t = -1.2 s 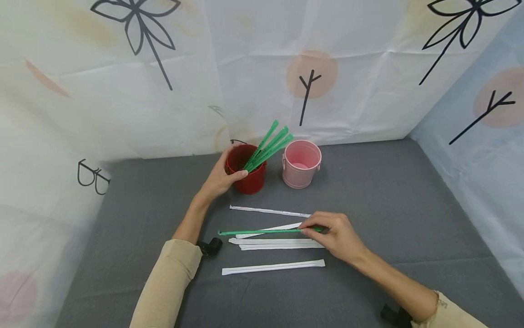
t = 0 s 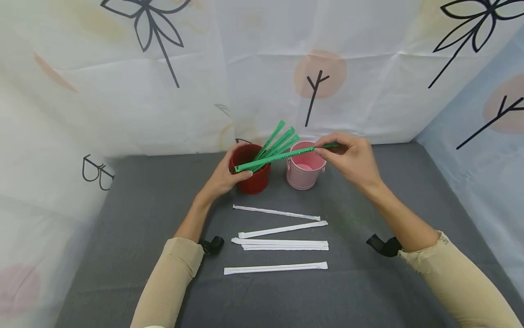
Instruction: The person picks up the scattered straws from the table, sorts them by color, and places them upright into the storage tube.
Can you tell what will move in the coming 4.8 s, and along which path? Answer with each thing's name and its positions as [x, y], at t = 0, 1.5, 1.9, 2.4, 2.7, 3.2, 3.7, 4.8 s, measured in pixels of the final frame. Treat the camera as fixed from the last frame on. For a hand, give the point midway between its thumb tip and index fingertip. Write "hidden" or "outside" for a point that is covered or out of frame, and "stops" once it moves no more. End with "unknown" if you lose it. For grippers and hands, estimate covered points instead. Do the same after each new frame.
green wrapped straw: [287, 156] [266, 147] [268, 148] hidden hidden hidden hidden hidden
left hand: [247, 159] [247, 158] [246, 158] [239, 164] [234, 174] [235, 196] [244, 208] [246, 213]
right hand: [316, 151] [278, 130] [281, 133] [294, 140] [307, 143] [317, 149] [313, 155] [312, 156]

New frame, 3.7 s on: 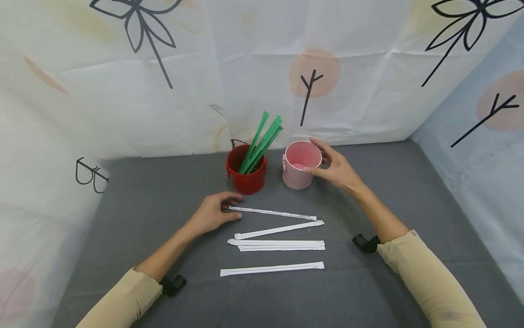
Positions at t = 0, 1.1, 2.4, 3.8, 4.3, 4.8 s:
thin white wrapped straw: [273, 212] [274, 216] [257, 186] [273, 154] [282, 156] [284, 155]
left hand: [240, 208] [242, 214] [224, 180] [253, 147] [269, 147] [270, 145]

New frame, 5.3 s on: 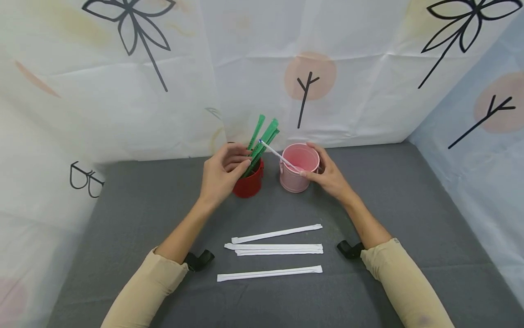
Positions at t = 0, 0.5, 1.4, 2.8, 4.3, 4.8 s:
white wrapped straw: [277, 233] [277, 233] [277, 233] [274, 229] [258, 178] [257, 158]
left hand: [247, 156] [249, 183] [246, 231] [242, 231] [223, 175] [226, 154]

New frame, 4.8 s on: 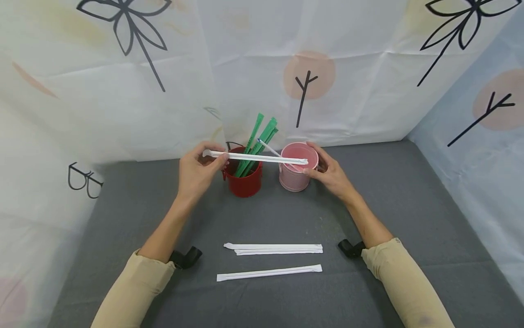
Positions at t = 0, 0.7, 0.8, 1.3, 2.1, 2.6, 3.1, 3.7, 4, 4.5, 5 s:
white wrapped straw: [255, 158] [270, 158] [273, 158] [279, 157] stops
left hand: [224, 154] [248, 153] [252, 153] [263, 150] [261, 148] [247, 165] [243, 198] [242, 226] [241, 240] stops

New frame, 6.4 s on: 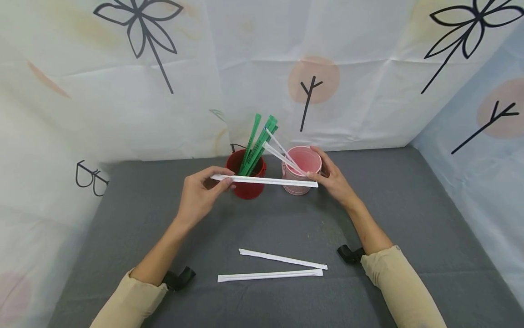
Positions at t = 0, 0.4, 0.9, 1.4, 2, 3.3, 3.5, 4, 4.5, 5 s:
white wrapped straw: [265, 180] [266, 163] [270, 161] [278, 160] [283, 157] hidden hidden hidden hidden hidden
left hand: [231, 179] [233, 161] [243, 156] [261, 157] [272, 153] [256, 213] [254, 226] [255, 251] [255, 258] [254, 248]

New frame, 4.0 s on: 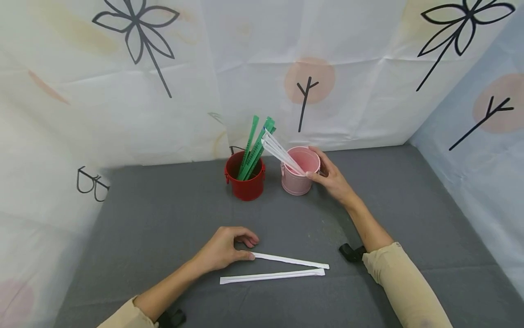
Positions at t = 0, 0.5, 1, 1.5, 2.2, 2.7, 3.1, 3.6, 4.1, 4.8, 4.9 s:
white wrapped straw: [285, 260] [285, 259] [281, 251] [274, 233] [269, 194] [268, 170] [268, 159] [275, 159] [283, 160] hidden hidden
left hand: [255, 252] [255, 258] [254, 248] [248, 232] [237, 198] [239, 170] [242, 155] [255, 151] [269, 152] [256, 160] [255, 163]

